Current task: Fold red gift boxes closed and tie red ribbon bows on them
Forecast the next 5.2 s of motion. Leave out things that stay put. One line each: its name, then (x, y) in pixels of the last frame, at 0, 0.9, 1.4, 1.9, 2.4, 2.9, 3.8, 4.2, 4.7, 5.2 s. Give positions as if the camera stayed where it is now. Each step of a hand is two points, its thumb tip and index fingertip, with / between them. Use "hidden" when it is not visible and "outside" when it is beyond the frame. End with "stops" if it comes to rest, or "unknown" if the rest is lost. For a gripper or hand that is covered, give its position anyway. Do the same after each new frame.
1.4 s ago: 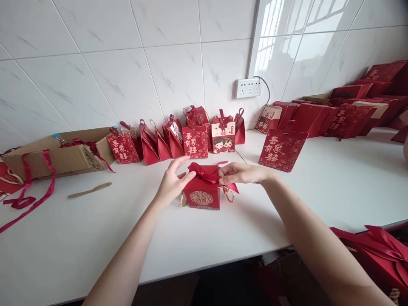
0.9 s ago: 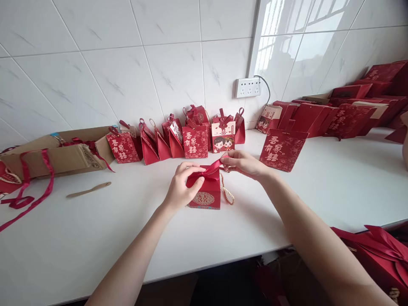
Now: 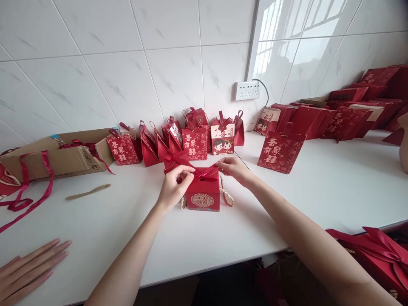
red gift box with gold emblem and ribbon bow: (203, 190) (203, 190) (204, 191) (207, 193) (210, 195) stops
left hand: (193, 174)/(195, 173) (195, 176)/(192, 177) (196, 179)/(190, 182) (196, 184)/(192, 184) (192, 177)/(188, 180) (191, 174)/(185, 178) (186, 171)/(180, 176) (182, 168)/(176, 174) (181, 166)/(182, 167) (203, 179)/(204, 179)
right hand: (214, 164)/(216, 168) (216, 154)/(229, 170) (211, 177)/(223, 180) (219, 181)/(229, 181) (221, 178)/(230, 180) (217, 178)/(222, 175) (224, 201)/(204, 156) (224, 201)/(203, 158) (221, 168)/(207, 156) (213, 161)/(205, 161)

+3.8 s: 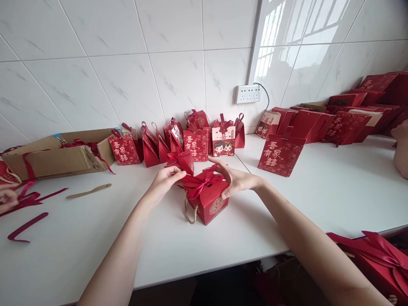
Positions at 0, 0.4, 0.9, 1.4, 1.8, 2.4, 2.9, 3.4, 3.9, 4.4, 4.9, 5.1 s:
red gift box with gold emblem and ribbon bow: (208, 198) (208, 198) (208, 197) (210, 198) (214, 206) stops
left hand: (187, 172)/(181, 177) (183, 170)/(177, 175) (182, 167)/(184, 168) (205, 180)/(205, 181) (210, 185)/(209, 189) (210, 188)/(209, 192) (210, 189)/(208, 193) (210, 190)/(208, 193) (211, 190)/(208, 194) (193, 174)/(191, 174) (190, 191)/(186, 211) (197, 196)/(193, 215)
right hand: (224, 202)/(205, 158) (224, 202)/(204, 160) (222, 170)/(208, 157) (214, 163)/(206, 163) (213, 164)/(207, 168) (211, 167)/(210, 167) (212, 165)/(216, 161) (213, 164)/(217, 158) (214, 164)/(217, 159) (217, 159)/(224, 168) (216, 165)/(223, 172) (220, 160)/(224, 165)

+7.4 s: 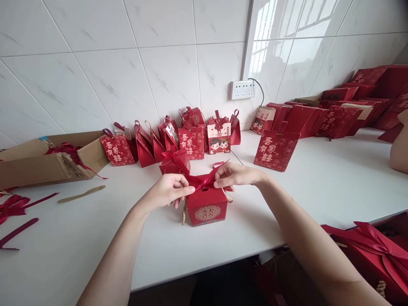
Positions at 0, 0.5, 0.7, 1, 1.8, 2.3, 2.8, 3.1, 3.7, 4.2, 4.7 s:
red gift box with gold emblem and ribbon bow: (207, 201) (204, 201) (207, 202) (207, 203) (208, 205) (209, 205) (208, 202) (209, 204) (221, 220) (223, 224) (223, 223)
left hand: (196, 189)/(185, 193) (191, 175)/(181, 194) (196, 183)/(181, 198) (198, 191)/(180, 199) (194, 196)/(178, 200) (191, 179)/(180, 192) (195, 176)/(195, 176) (198, 177)/(201, 176) (204, 194)/(206, 189) (206, 193)/(204, 192) (203, 190)/(199, 193)
right hand: (212, 188)/(223, 189) (212, 188)/(222, 190) (212, 188)/(223, 189) (213, 188)/(224, 189) (220, 188)/(222, 190) (223, 186)/(224, 181) (211, 167)/(215, 173) (209, 171)/(212, 177) (204, 184)/(208, 186) (204, 189)/(207, 190) (204, 187)/(208, 189)

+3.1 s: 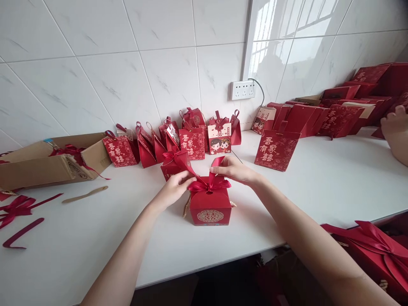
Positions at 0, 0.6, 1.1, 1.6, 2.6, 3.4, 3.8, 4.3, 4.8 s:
red gift box with gold emblem and ribbon bow: (210, 203) (222, 219) (224, 223) (223, 222) (223, 222) (224, 224) (224, 224) (224, 227) (223, 229)
left hand: (199, 177)/(202, 176) (205, 193)/(207, 188) (207, 192)/(205, 192) (204, 190)/(200, 192) (213, 190)/(214, 195) (202, 190)/(203, 185) (200, 215)/(218, 192) (196, 230)/(213, 201) (195, 238)/(206, 204)
right hand: (210, 171)/(213, 177) (205, 184)/(209, 185) (205, 188)/(208, 189) (205, 186)/(209, 189) (204, 187)/(210, 190) (213, 196)/(216, 197) (215, 198)/(216, 199) (213, 196)/(211, 193) (208, 184)/(210, 184)

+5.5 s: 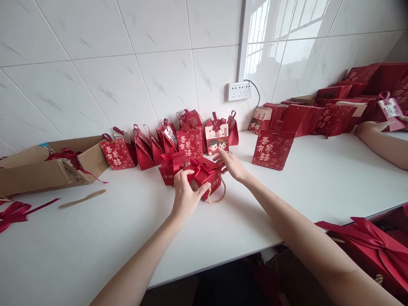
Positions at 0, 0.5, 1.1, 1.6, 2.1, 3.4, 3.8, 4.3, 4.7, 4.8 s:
red gift box with gold emblem and ribbon bow: (204, 177) (206, 176) (211, 188) (210, 188) (207, 193) (208, 196) stops
left hand: (208, 183)/(194, 174) (197, 180)/(196, 178) (187, 174)/(182, 186) (203, 189)/(206, 189) (184, 171)/(186, 177) (200, 187)/(204, 187) (200, 187)/(205, 183) (200, 187)/(208, 183) stops
right hand: (217, 148)/(214, 163) (212, 159)/(210, 158) (209, 160)/(210, 167) (213, 160)/(210, 165) (209, 181)/(200, 185) (211, 185)/(199, 178) (211, 158)/(211, 166) (226, 194)/(224, 196) (228, 204)/(222, 204) (229, 206)/(225, 207)

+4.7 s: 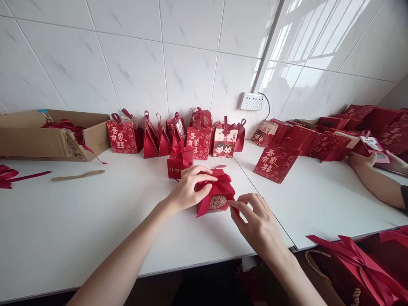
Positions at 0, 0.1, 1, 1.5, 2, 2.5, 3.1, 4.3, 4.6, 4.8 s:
left hand: (209, 184)/(217, 182) (209, 183)/(217, 182) (210, 184)/(217, 182) (210, 184)/(217, 182) (210, 184)/(217, 183) (210, 184)/(217, 182) (201, 166)/(185, 179) (201, 172)/(197, 182) (205, 172)/(196, 183) (208, 173)/(199, 183)
right hand: (236, 204)/(229, 204) (236, 206)/(231, 206) (250, 195)/(250, 196) (239, 212)/(235, 215) (244, 228)/(237, 233) (245, 169)/(250, 189) (222, 167)/(230, 187) (230, 171)/(231, 182) (233, 177)/(229, 176) (215, 199)/(203, 179)

